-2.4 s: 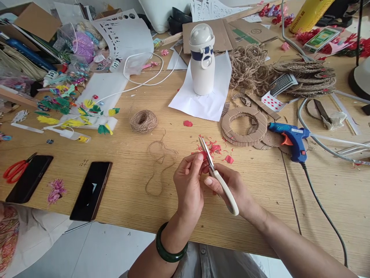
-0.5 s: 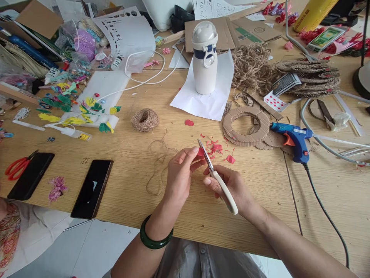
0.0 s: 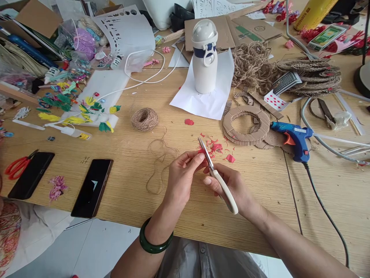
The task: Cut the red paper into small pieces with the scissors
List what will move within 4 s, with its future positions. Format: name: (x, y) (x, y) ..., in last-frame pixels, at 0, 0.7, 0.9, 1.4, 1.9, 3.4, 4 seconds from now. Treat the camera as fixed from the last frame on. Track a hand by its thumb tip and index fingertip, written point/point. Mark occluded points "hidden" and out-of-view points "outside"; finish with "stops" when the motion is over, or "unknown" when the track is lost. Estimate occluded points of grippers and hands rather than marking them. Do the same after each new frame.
white-handled scissors: (214, 171) (214, 171) (215, 170) (233, 161) (232, 161) (216, 171) (216, 171)
small red paper piece: (202, 154) (201, 154) (199, 154) (210, 167) (215, 170) (205, 156) (204, 156)
left hand: (205, 153)/(204, 157) (203, 154)/(203, 155) (201, 154)/(201, 156) (213, 168)/(213, 171) (215, 169)/(213, 172) (203, 156)/(203, 159) (204, 155)/(203, 158)
right hand: (200, 181)/(204, 175) (200, 180)/(204, 177) (201, 180)/(206, 176) (215, 167)/(219, 158) (215, 166)/(219, 158) (201, 182)/(209, 179) (202, 180)/(209, 180)

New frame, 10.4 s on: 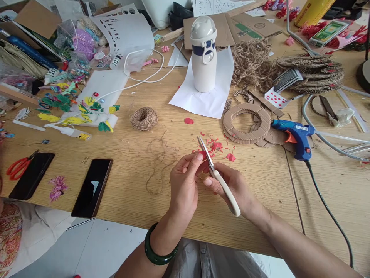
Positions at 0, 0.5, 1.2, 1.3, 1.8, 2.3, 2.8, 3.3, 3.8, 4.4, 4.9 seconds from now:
left hand: (202, 154)/(203, 157) (201, 153)/(200, 156) (200, 154)/(199, 156) (200, 154)/(199, 157) (199, 154)/(198, 156) (199, 155)/(199, 157) (199, 155)/(200, 157) (199, 155)/(198, 157) stops

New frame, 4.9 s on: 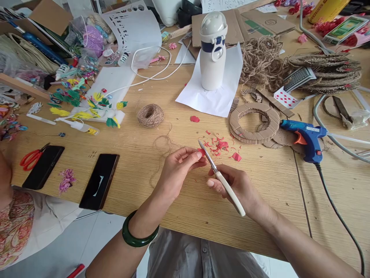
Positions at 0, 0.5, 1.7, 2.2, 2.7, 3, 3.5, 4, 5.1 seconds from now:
white-handled scissors: (217, 172) (217, 172) (239, 163) (222, 173) (218, 180) (217, 181) (216, 180) (216, 179) (222, 168)
small red paper piece: (202, 153) (200, 153) (220, 169) (203, 164) (201, 168) (200, 168) (200, 168) (198, 168) (189, 153)
left hand: (203, 152)/(202, 155) (201, 152)/(201, 155) (220, 170)/(218, 168) (204, 164)/(203, 164) (202, 167)/(201, 167) (202, 167)/(201, 167) (201, 168)/(202, 167) (199, 166)/(199, 167) (189, 151)/(188, 153)
right hand: (203, 182)/(210, 181) (203, 182)/(211, 180) (221, 166)/(224, 159) (208, 188)/(215, 180) (205, 197)/(211, 187) (205, 199)/(210, 189) (205, 197)/(210, 190) (205, 196)/(214, 192) (208, 176)/(215, 178)

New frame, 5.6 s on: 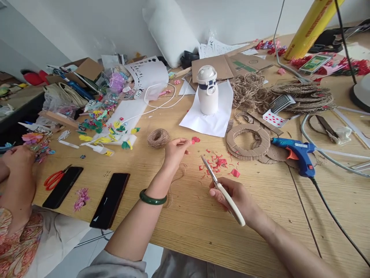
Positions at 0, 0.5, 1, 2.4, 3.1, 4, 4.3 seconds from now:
white-handled scissors: (218, 185) (218, 186) (217, 186) (224, 180) (222, 183) stops
small red paper piece: (193, 141) (195, 140) (194, 140) (207, 162) (209, 166) stops
left hand: (193, 141)/(191, 142) (194, 138)/(193, 139) (191, 139)/(192, 136) (205, 160)/(204, 162) (208, 165)/(208, 167) stops
right hand: (206, 191)/(214, 195) (206, 194)/(213, 195) (205, 195)/(212, 197) (210, 186)/(217, 186) (209, 190)/(214, 186) (208, 190)/(214, 188) (207, 191)/(214, 190)

